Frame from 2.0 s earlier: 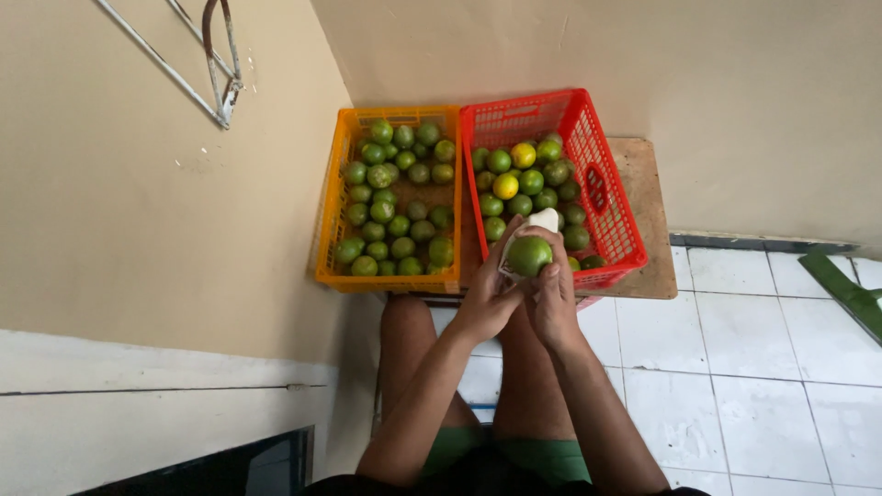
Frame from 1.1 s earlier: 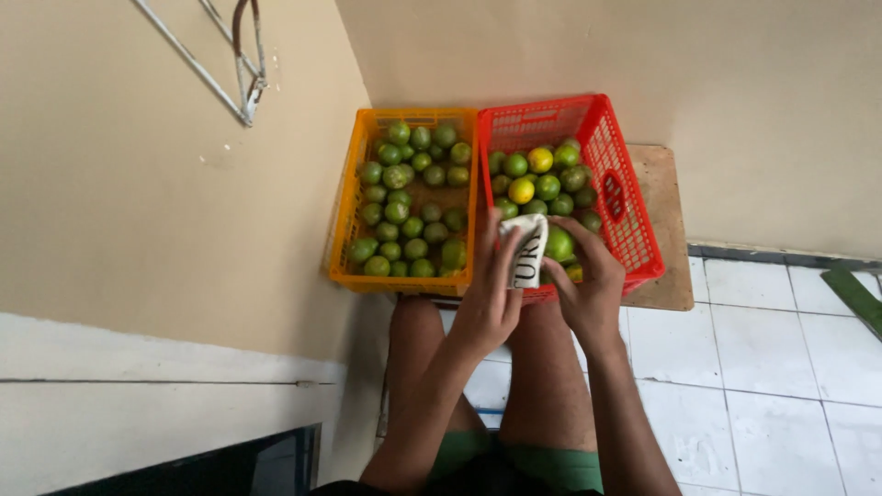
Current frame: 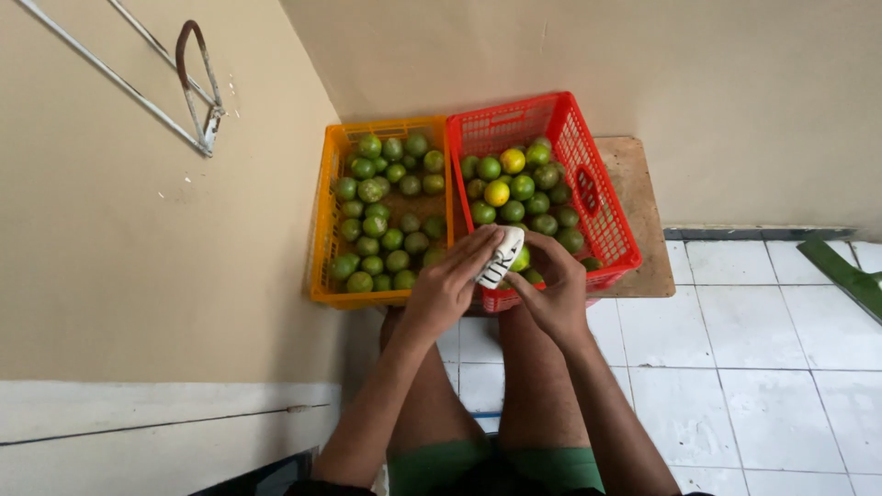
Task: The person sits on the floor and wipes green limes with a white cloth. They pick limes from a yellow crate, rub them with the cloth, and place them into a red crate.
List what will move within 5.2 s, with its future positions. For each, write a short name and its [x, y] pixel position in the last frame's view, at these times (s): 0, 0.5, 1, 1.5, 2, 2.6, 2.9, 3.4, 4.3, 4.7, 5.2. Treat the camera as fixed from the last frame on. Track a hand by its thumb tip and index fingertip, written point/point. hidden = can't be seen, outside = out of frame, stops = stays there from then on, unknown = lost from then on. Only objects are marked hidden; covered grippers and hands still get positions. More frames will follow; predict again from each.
green lime with yellowish patch: [518, 258] [500, 283] [492, 275] [505, 277] [504, 273] [498, 265] [494, 264] [496, 269] [500, 281] [502, 285] [503, 288]
white cloth with printed letters: [500, 258] [463, 266] [465, 291] [453, 266] [482, 275] [492, 295] [533, 264] [526, 268] [524, 265] [525, 271] [522, 278]
left hand: [477, 263]/[504, 238] [482, 281]/[465, 248] [457, 294]/[459, 268] [428, 273]/[439, 245] [513, 290]/[476, 246] [504, 281]/[485, 239] [502, 278]/[491, 240] [510, 295]/[505, 254] [515, 294]/[496, 259] [513, 305]/[493, 272] [502, 298]/[490, 265]
right hand: [498, 274]/[515, 233] [486, 304]/[500, 255] [474, 289]/[493, 252] [488, 285]/[514, 249] [493, 286]/[505, 244] [508, 282]/[498, 253] [532, 260]/[559, 234] [508, 288]/[499, 261] [526, 265]/[512, 235] [539, 271]/[524, 244] [527, 283]/[517, 249]

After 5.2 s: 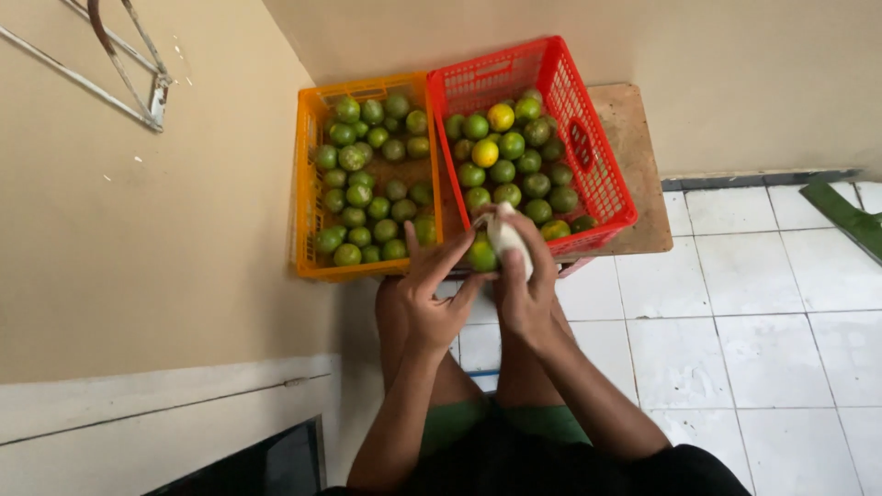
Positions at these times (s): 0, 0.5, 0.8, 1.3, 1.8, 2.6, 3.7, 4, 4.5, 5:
green lime with yellowish patch: [484, 252] [476, 211] [552, 160] stops
white cloth with printed letters: [507, 240] [589, 170] [582, 163] [582, 165] [571, 169] [564, 172] [566, 169] stops
dark green lime: [422, 193] [422, 193] [422, 193] [422, 193] [422, 193] [422, 193] [410, 160] [411, 158] [414, 158] [517, 182]
left hand: [487, 262]/[472, 228] [486, 224]/[472, 194] [548, 175]/[558, 145] [552, 174]/[554, 142] [416, 161]/[388, 130] [440, 202]/[405, 159] [425, 172]/[406, 146] [425, 170]/[410, 143] [428, 172]/[412, 139] [520, 207]/[519, 161]
right hand: [512, 245]/[502, 209] [597, 161]/[602, 136] [579, 179]/[585, 141] [583, 180]/[585, 142] [575, 183]/[567, 149] [570, 185]/[560, 153] [573, 186]/[562, 150] [570, 183]/[562, 148] [569, 180]/[562, 148] [567, 171]/[562, 136]

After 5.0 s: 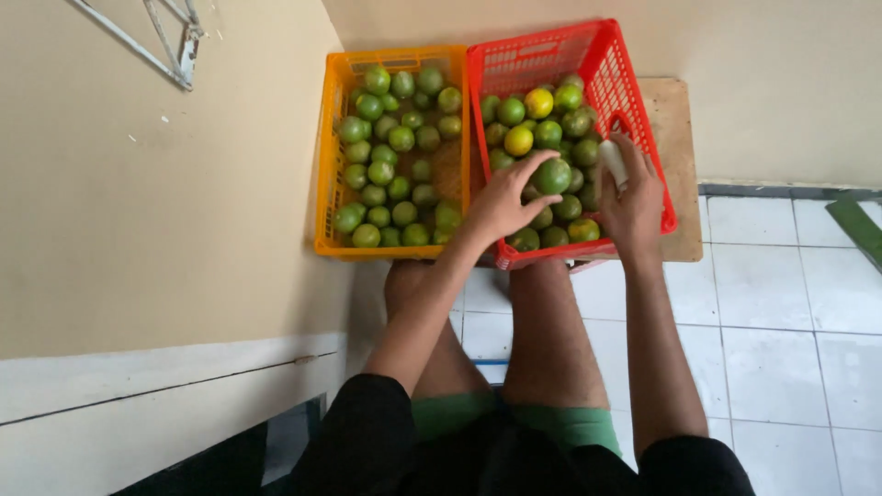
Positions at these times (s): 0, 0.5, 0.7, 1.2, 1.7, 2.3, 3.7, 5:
white cloth with printed letters: [613, 163] [568, 168] [568, 173] [564, 180] [571, 180] [581, 220] [576, 219] [561, 221]
dark green lime: [553, 175] [537, 176] [538, 179] [540, 179] [541, 178] [549, 227] [541, 240] [535, 227]
left hand: [554, 203]/[560, 153] [544, 191]/[545, 148] [542, 197]/[548, 151] [544, 202]/[542, 153] [543, 196]/[541, 155] [544, 236]/[560, 194] [538, 255]/[548, 212] [534, 231]/[543, 191]
right hand: [610, 169]/[611, 132] [559, 177]/[549, 148] [558, 180]/[552, 150] [557, 182]/[554, 152] [561, 181]/[559, 149] [565, 225]/[564, 192] [571, 221]/[549, 203] [557, 236]/[580, 198]

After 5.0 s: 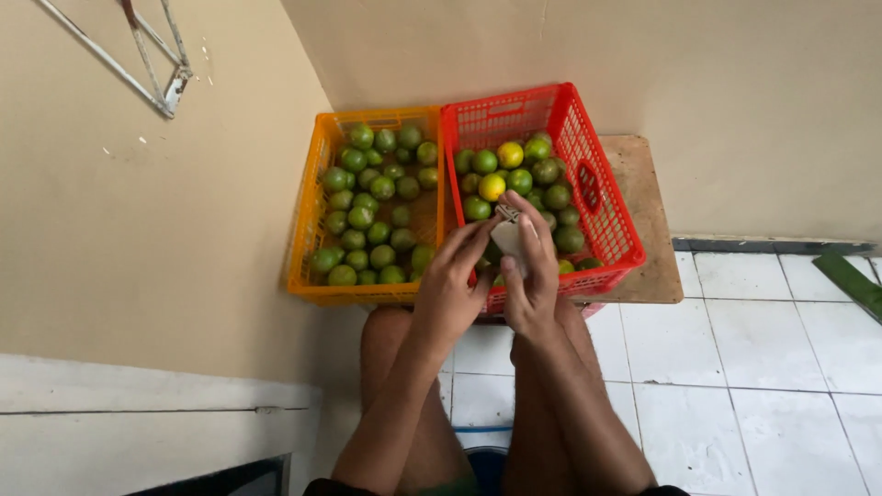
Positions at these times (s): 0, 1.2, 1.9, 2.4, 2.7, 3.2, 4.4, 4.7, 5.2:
white cloth with printed letters: [509, 237] [530, 242] [528, 249] [550, 237] [533, 240] [529, 249] [534, 248] [533, 252] [538, 242]
left hand: [495, 260]/[498, 218] [512, 285]/[501, 234] [508, 282]/[500, 236] [506, 275]/[490, 222] [507, 285]/[499, 234] [497, 266]/[487, 218] [503, 263]/[493, 217] [508, 272]/[500, 220] [503, 257]/[492, 214]
right hand: [508, 254]/[522, 211] [535, 250]/[511, 219] [533, 256]/[507, 224] [556, 236]/[539, 208] [530, 242]/[521, 213] [509, 250]/[512, 222] [514, 247]/[519, 223] [512, 249]/[513, 225] [511, 240]/[523, 216]

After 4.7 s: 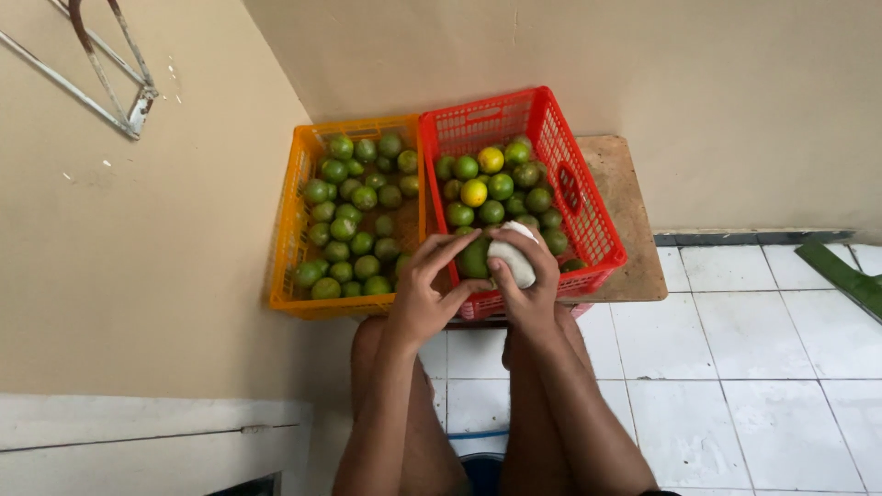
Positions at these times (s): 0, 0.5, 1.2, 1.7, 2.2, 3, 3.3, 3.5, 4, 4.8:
white cloth with printed letters: [513, 256] [519, 246] [523, 260] [505, 230] [507, 239] [456, 243] [492, 249] [473, 248] [464, 231] [484, 281]
dark green lime: [474, 258] [479, 243] [493, 271] [480, 249] [487, 256] [501, 242] [515, 229] [500, 234] [502, 260] [472, 239]
left hand: [489, 278]/[478, 226] [483, 263]/[471, 220] [498, 284]/[502, 236] [490, 262]/[474, 227] [483, 260]/[490, 216] [481, 250]/[455, 209] [528, 282]/[499, 223] [490, 256]/[493, 235] [484, 260]/[506, 245] [494, 297]/[516, 294]
right hand: [491, 255]/[492, 230] [492, 246]/[502, 221] [514, 268]/[496, 243] [493, 263]/[481, 217] [488, 283]/[479, 217] [486, 260]/[498, 212] [500, 243]/[522, 203] [486, 252]/[509, 211] [465, 260]/[483, 225] [470, 254]/[477, 219]

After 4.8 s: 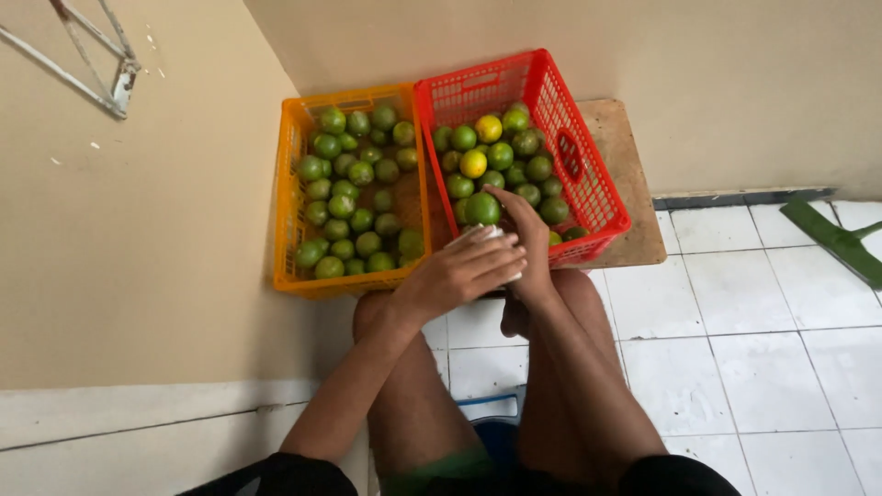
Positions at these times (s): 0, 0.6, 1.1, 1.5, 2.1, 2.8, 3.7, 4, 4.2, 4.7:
white cloth with printed letters: [499, 251] [482, 223] [490, 215] [478, 236] [516, 221] [509, 228] [481, 239] [487, 240] [491, 242] [508, 230]
dark green lime: [482, 209] [480, 237] [484, 232] [508, 222] [508, 210] [508, 198] [501, 217] [485, 211] [475, 204] [488, 221]
left hand: [509, 266]/[532, 262] [472, 227]/[492, 203] [478, 227]/[493, 203] [482, 216]/[483, 201] [498, 227]/[526, 211] [494, 231]/[523, 212] [502, 249]/[505, 190] [484, 229]/[480, 179] [490, 227]/[465, 183] [501, 246]/[484, 192]
right hand: [481, 224]/[487, 188] [472, 247]/[476, 207] [474, 243]/[500, 191] [503, 242]/[511, 192] [492, 235]/[510, 197] [503, 221]/[516, 182] [501, 239]/[509, 187] [509, 244]/[502, 183] [477, 243]/[484, 215] [475, 279]/[485, 193]

